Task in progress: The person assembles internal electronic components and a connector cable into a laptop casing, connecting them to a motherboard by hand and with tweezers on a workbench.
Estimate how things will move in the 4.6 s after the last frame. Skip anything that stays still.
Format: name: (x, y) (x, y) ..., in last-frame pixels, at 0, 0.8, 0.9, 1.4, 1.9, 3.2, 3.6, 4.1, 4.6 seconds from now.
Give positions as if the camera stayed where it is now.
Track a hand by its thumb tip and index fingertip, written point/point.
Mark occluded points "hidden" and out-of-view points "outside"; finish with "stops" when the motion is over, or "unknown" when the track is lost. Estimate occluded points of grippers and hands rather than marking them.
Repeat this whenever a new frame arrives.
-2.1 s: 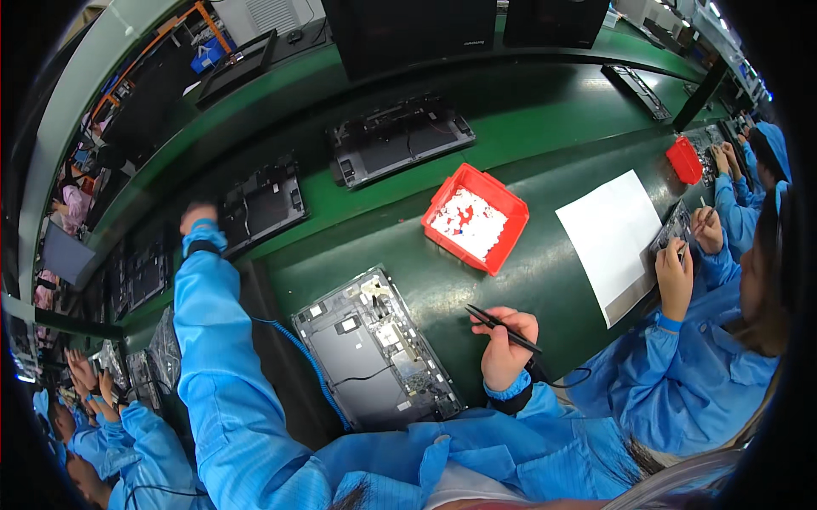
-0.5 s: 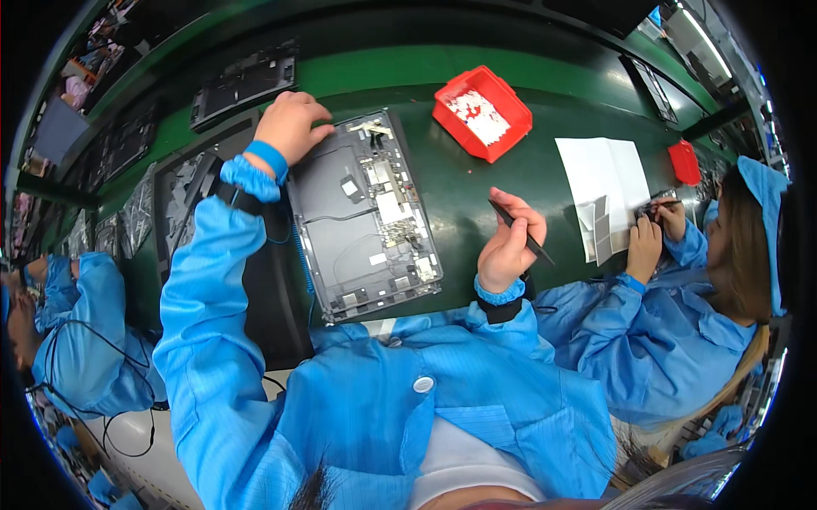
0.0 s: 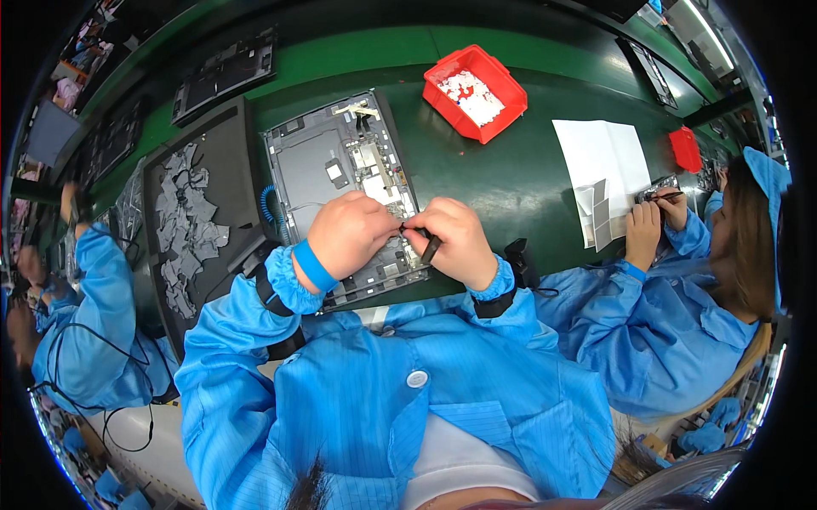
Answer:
black tweezers: (428, 245) (494, 97) (517, 102) (450, 235) (447, 247) (444, 262) (458, 250) (472, 200) (405, 176)
small gray plate with connector cable: hidden hidden hidden hidden hidden hidden hidden (172, 158) (341, 76)
left hand: (386, 235)/(393, 226) (391, 238)/(391, 231) (389, 240)/(394, 230) (379, 240)/(386, 230) (385, 257)/(390, 247) (384, 281)/(387, 271) (224, 165)/(216, 151) (168, 168)/(160, 166) (333, 82)/(339, 79)
right hand: (413, 229)/(417, 224) (492, 97)/(498, 89) (498, 99)/(506, 95) (427, 242)/(435, 227) (422, 249)/(434, 237) (417, 259)/(432, 249) (435, 252)/(449, 237) (449, 202)/(464, 183) (386, 171)/(400, 162)

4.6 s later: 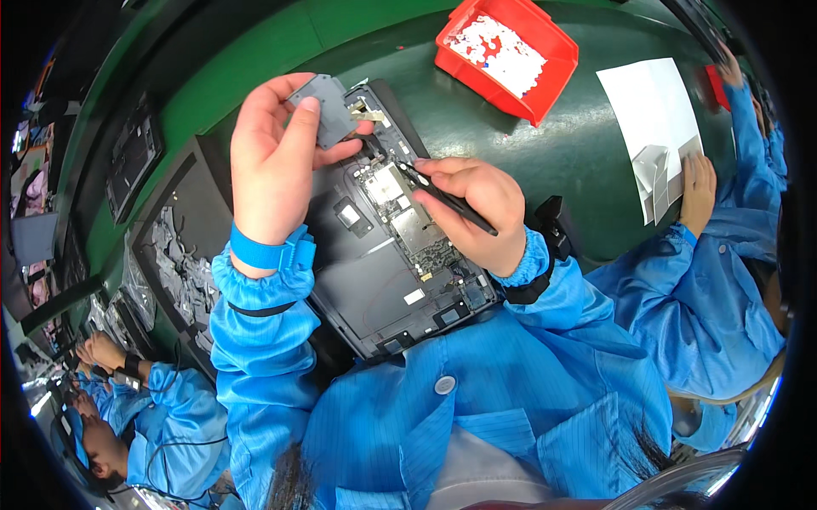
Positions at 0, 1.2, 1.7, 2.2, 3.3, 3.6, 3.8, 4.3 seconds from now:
black tweezers: (448, 199) (470, 170) (472, 163) (467, 168) (450, 190) (482, 172) (507, 156) (549, 144)
gray laptop casing with motherboard: (383, 229) (383, 229) (383, 229) (383, 229) (383, 229) (367, 222) (368, 232) (282, 158)
small gray plate with connector cable: (322, 110) (356, 111) (354, 110) hidden (351, 128) (356, 130) (356, 130) (188, 78)
left hand: (310, 96)/(317, 82) (352, 125)/(341, 105) (355, 127)/(343, 105) unknown
right hand: (421, 195)/(438, 182) (445, 164)/(462, 159) (444, 156)/(463, 156) (441, 160)/(460, 160) (415, 187)/(432, 180) (446, 168)/(467, 158) (482, 147)/(506, 137) (530, 128)/(542, 124)

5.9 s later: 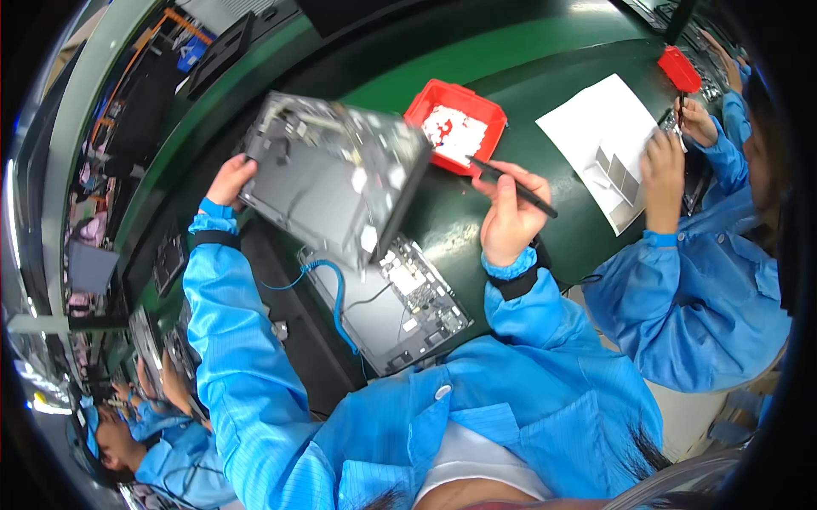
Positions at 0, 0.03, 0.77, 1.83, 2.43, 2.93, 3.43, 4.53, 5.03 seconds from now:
black tweezers: (513, 186) (512, 185) (461, 275) (445, 301) (472, 106) (471, 278) (471, 279) (487, 297) (476, 306)
gray laptop casing with motherboard: (332, 178) (342, 198) (369, 267) stops
left hand: (256, 161)/(264, 154) (260, 179)/(269, 168) (411, 293)/(415, 283) (420, 284)/(422, 282) (418, 303)/(416, 297) (417, 303)/(414, 298) (416, 305)/(414, 300) (430, 328)/(430, 317) (430, 328)/(428, 321)
right hand: (500, 177)/(511, 171) (503, 175)/(514, 169) (444, 273)/(447, 270) (444, 286)/(439, 282) (462, 114)/(467, 104) (457, 293)/(457, 277) (453, 294)/(455, 281) (458, 302)/(469, 289) (451, 308)/(463, 296)

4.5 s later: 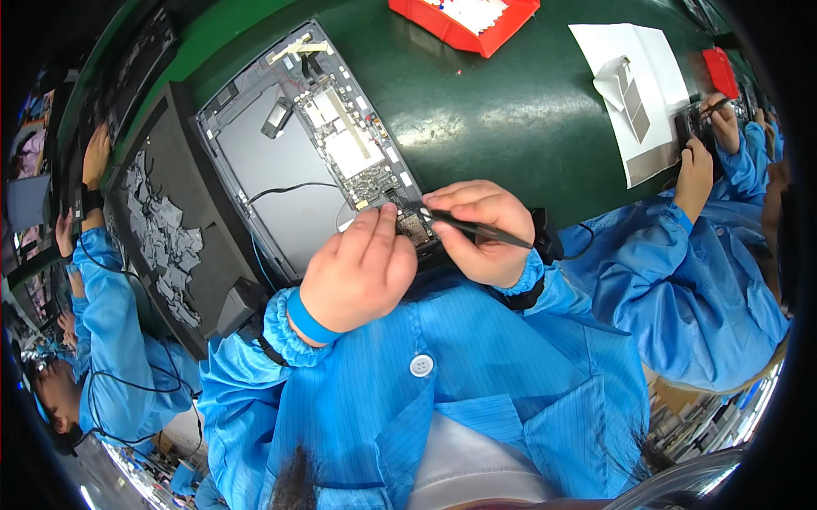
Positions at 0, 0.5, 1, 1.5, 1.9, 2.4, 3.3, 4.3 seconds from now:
black tweezers: (476, 228) (459, 237) (474, 232) (483, 201) (413, 116) (413, 123) (441, 87) (425, 105)
small gray plate with connector cable: hidden hidden hidden hidden (136, 177) (295, 57) (273, 86) hidden
left hand: (389, 253)/(391, 239) (388, 254)/(388, 246) (306, 224)/(315, 208) (171, 224)/(160, 222) (134, 193)/(126, 180) (288, 90)/(295, 44) (291, 74)/(282, 60) unknown
right hand: (433, 225)/(454, 213) (422, 232)/(444, 221) (436, 227)/(459, 213) (450, 194)/(477, 179) (376, 125)/(390, 101) (378, 121)/(394, 105) (416, 101)/(438, 75) (391, 112)/(416, 99)

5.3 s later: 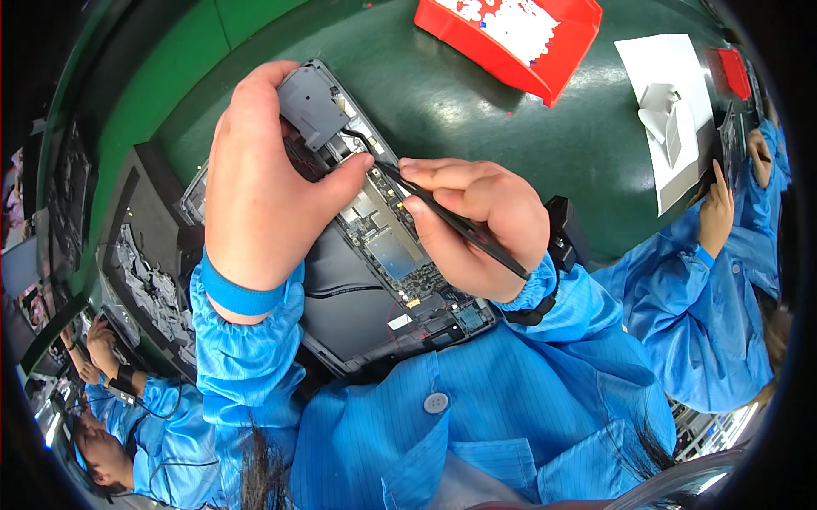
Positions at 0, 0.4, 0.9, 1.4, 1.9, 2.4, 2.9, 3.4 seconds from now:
black tweezers: (453, 219) (496, 278) (508, 321) (557, 250) (564, 242) (564, 250) (585, 270) (596, 270)
gray laptop casing with motherboard: (351, 232) (351, 232) (320, 243) (189, 34) (166, 50) stops
small gray plate with connector cable: (313, 105) (305, 98) (263, 88) hidden hidden hidden hidden hidden
left hand: (345, 156)/(297, 67) (257, 124)/(225, 100) (213, 103)/(227, 110) (127, 59)/(132, 74) outside outside outside (220, 167)/(225, 162)
right hand: (410, 201)/(445, 204) (450, 266)/(471, 249) (478, 311)/(479, 295) (542, 240)/(544, 208) (560, 250)/(558, 209) (557, 252)/(552, 215) (574, 258)/(585, 224) (591, 270)/(604, 226)

